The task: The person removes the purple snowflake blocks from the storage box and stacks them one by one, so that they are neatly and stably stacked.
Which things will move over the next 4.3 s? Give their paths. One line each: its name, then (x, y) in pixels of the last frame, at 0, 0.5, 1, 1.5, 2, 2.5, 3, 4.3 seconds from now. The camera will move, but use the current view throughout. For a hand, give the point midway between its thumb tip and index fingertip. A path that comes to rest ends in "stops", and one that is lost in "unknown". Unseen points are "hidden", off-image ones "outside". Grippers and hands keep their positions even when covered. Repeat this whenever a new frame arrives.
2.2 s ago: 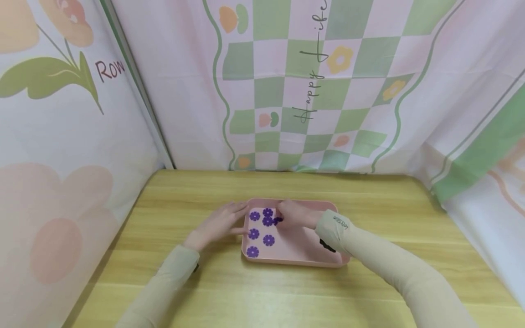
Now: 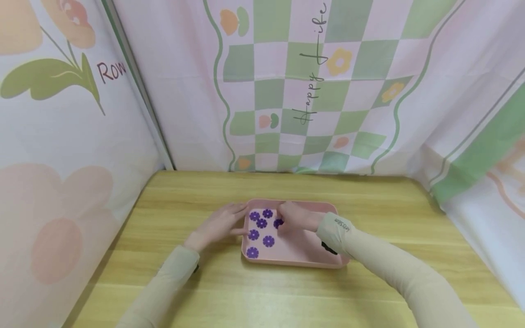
purple snowflake block: (278, 223) (286, 223) (301, 219) (315, 214) (327, 214) (342, 218) (354, 225) (363, 234)
right hand: (289, 227) (299, 227) (314, 223) (328, 217) (340, 217) (355, 221) (365, 228) (377, 238)

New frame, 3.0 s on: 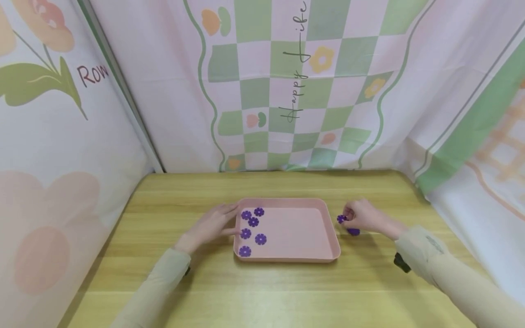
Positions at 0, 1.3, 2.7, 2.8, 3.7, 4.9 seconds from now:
purple snowflake block: (342, 219) (352, 228) stops
right hand: (354, 222) (366, 231) (365, 231) (364, 231) (363, 231) (332, 213)

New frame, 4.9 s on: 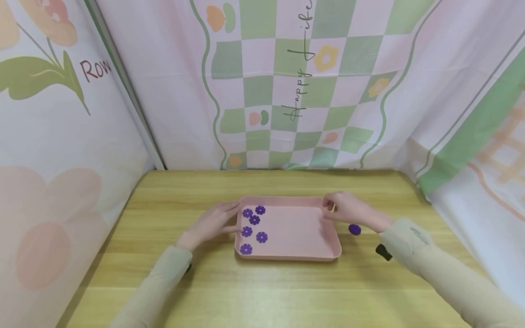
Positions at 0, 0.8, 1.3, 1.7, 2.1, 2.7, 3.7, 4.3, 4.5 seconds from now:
right hand: (334, 212) (308, 219) (292, 226) (281, 229) (276, 234) (272, 237) (274, 237) (276, 236) (279, 235)

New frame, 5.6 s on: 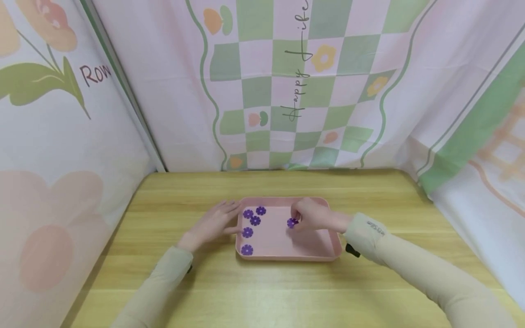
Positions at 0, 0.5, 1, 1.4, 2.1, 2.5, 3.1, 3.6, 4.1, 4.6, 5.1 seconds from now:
purple snowflake block: (292, 222) (306, 218) (321, 215) (331, 215) (348, 218) (354, 221) (355, 225) stops
right hand: (305, 225) (318, 221) (333, 218) (345, 218) (361, 221) (366, 225) (369, 229) (369, 230) (369, 230) (369, 228) (361, 219)

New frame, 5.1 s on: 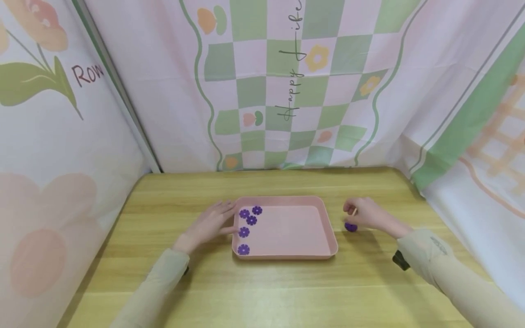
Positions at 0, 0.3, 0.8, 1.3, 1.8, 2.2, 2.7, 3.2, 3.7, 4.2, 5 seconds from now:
right hand: (355, 216) (345, 211) (325, 205) (311, 204) (300, 205) (289, 207) (279, 211) (269, 217) (266, 220) (263, 220) (262, 221)

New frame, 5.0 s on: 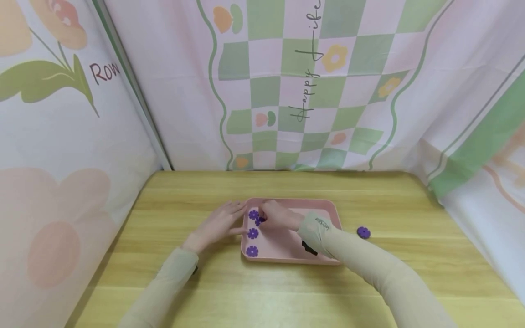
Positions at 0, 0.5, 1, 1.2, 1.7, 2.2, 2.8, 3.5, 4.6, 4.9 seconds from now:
purple snowflake block: (260, 220) (260, 221) (263, 223) (263, 223) (263, 224) (263, 225) (264, 225) (276, 225) (308, 217) (319, 214)
right hand: (271, 223) (272, 224) (275, 225) (275, 225) (274, 226) (275, 227) (275, 228) (288, 227) (321, 220) (331, 218)

